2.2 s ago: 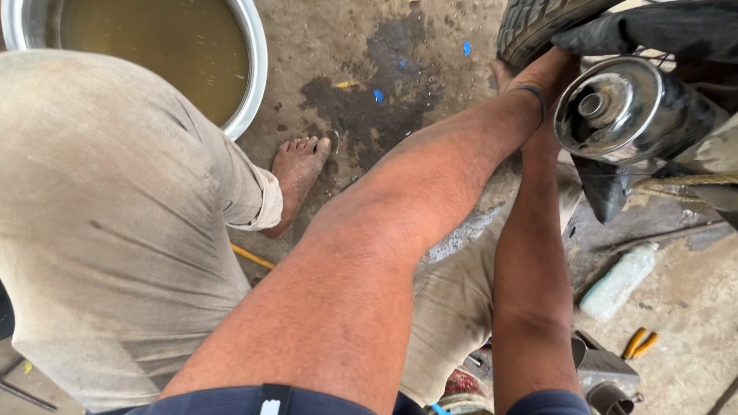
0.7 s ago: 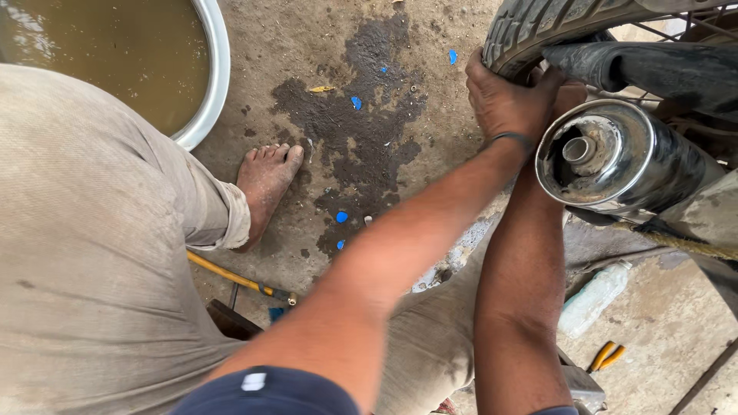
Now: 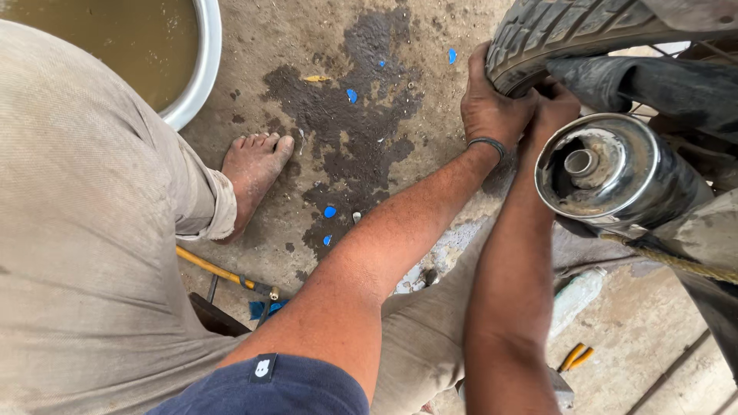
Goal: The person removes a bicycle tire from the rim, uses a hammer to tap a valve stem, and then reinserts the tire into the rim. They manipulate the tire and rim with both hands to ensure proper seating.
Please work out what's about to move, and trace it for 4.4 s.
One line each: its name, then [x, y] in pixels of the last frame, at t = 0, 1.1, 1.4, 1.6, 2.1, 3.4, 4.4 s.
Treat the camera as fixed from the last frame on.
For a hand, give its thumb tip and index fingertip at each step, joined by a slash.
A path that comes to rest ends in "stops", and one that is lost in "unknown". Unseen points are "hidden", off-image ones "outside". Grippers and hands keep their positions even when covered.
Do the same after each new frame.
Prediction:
black treaded tire: [548, 29] [556, 55] [554, 56] [552, 52] [545, 53] [542, 62] [544, 74]
dark grey rubber inner tube: [640, 83] [649, 105] [648, 101] [653, 93] [640, 80] [634, 92] [638, 90]
left hand: [535, 90]/[488, 40] [537, 103]/[493, 39] [543, 101]/[493, 41] [543, 98]/[495, 39] [544, 92]/[496, 37] [539, 101]/[498, 38] [549, 90]/[510, 58]
right hand: [525, 84]/[533, 74] [537, 97]/[558, 87] [542, 99]/[548, 89] [535, 84]/[536, 76] [538, 86]/[552, 75] [540, 89]/[553, 84] [554, 82]/[556, 87]

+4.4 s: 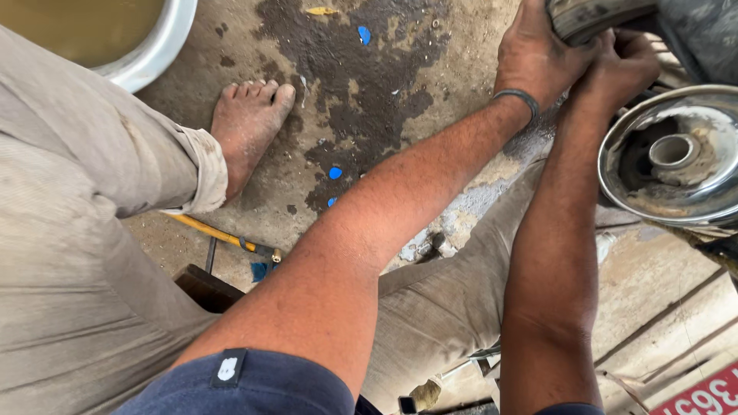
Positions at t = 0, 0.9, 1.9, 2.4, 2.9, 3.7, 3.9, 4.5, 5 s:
black treaded tire: [594, 14] [591, 11] [588, 15] [578, 30] [582, 30] outside outside outside outside
dark grey rubber inner tube: [703, 40] [685, 37] [683, 47] [667, 44] [663, 38] [642, 58] [650, 56] [607, 43] [588, 44]
left hand: [599, 36]/outside [618, 20]/outside [602, 29]/outside [601, 41]/[562, 18] [595, 45]/[553, 0] [525, 91]/[521, 60] [554, 94]/[584, 68] [519, 80]/[520, 55] [514, 85]/[508, 63]
right hand: [601, 24]/[603, 31] [612, 16]/[616, 17] [587, 21]/[603, 30] [611, 22]/[618, 30] [614, 2]/[630, 4] [563, 24]/outside [562, 30]/[599, 6] [562, 28]/[606, 2] [565, 19]/outside

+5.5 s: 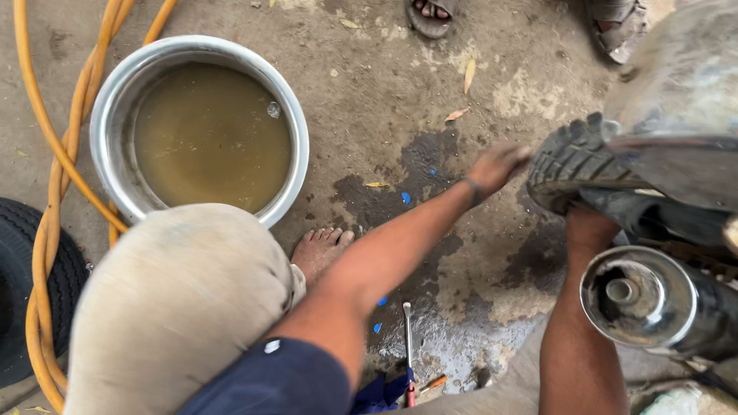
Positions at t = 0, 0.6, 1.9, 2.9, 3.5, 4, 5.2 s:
black treaded tire: [573, 164] [574, 166] [513, 160] [523, 172] [541, 175] [547, 178] [567, 171]
dark grey rubber inner tube: [646, 214] [641, 225] hidden [545, 195] [596, 218] [612, 228] [664, 214]
left hand: [541, 148]/[541, 153] [609, 111]/[618, 127] [521, 223]/[532, 214] [515, 241]/[537, 219] [547, 122]/[553, 142] [565, 127]/[581, 131] [570, 134]/[566, 154]
right hand: [584, 177]/[620, 161] [584, 183]/[616, 170] [565, 176]/[597, 165] [565, 195]/[594, 186] [559, 175]/[587, 163] [561, 184]/[574, 177] [570, 189]/[571, 186]

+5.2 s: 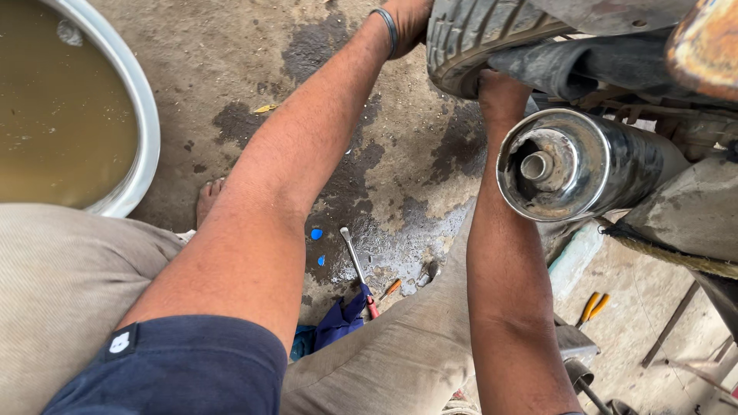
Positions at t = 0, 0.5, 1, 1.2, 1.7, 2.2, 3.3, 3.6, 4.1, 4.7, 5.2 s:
black treaded tire: [475, 40] [460, 43] [457, 19] outside [482, 1] [501, 12] [462, 22] [458, 17] [463, 33] [467, 27] [470, 32]
dark grey rubber inner tube: [571, 67] [631, 34] [594, 9] outside [590, 24] [611, 35] [516, 56] [511, 51] [523, 61] [530, 67] [535, 79]
right hand: [481, 61]/[482, 57] [483, 24]/[500, 12] [475, 16]/[481, 33] [469, 14]/[474, 27] [490, 17]/[507, 3] [502, 3]/outside [487, 34]/[496, 23] [492, 33]/[502, 22] [493, 45]/[502, 34] [499, 52]/[508, 42] [504, 68]/[513, 62]

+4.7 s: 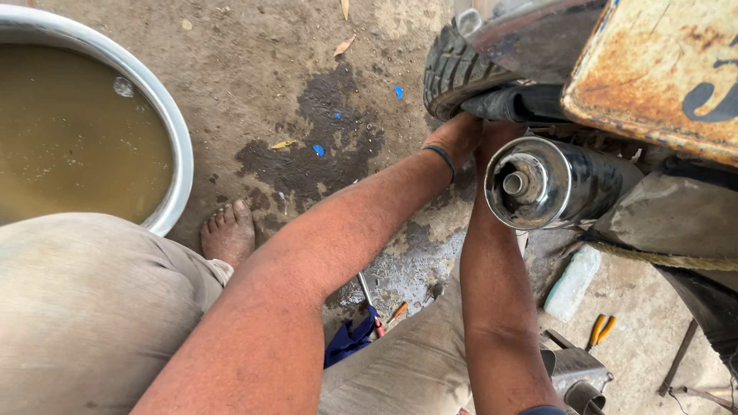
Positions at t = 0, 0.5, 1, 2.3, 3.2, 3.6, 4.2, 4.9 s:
black treaded tire: [458, 71] [461, 75] [465, 82] [480, 62] [493, 63] [468, 58] [469, 72] [482, 71]
dark grey rubber inner tube: [515, 104] [521, 114] [539, 126] [550, 97] [588, 98] [602, 64] [586, 83] [578, 86]
left hand: [465, 133]/[475, 116] [468, 151]/[467, 144] [465, 149]/[455, 146] [478, 139]/[461, 136] [497, 142]/[496, 126] [494, 115]/[501, 91] [478, 132]/[467, 115] [470, 144]/[430, 109]
right hand: [487, 91]/[495, 83] [493, 105]/[501, 99] [493, 104]/[502, 100] [492, 75]/[498, 69] [499, 92]/[509, 85] [482, 95]/[495, 80] [486, 97]/[488, 85] [484, 91]/[489, 90]

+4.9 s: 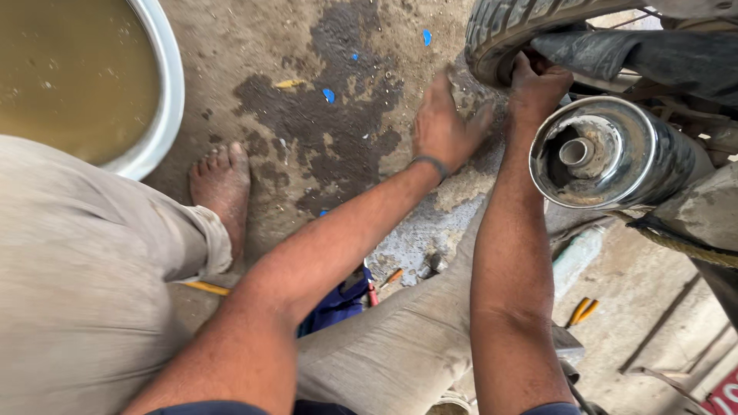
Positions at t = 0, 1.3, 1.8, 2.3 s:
left hand: [497, 107]/[458, 62] [525, 55]/[470, 14] [522, 68]/[471, 24] [517, 67]/[468, 22]
right hand: [517, 51]/[522, 50] [524, 52]/[534, 49] [528, 61]/[533, 60] [528, 58]/[529, 59]

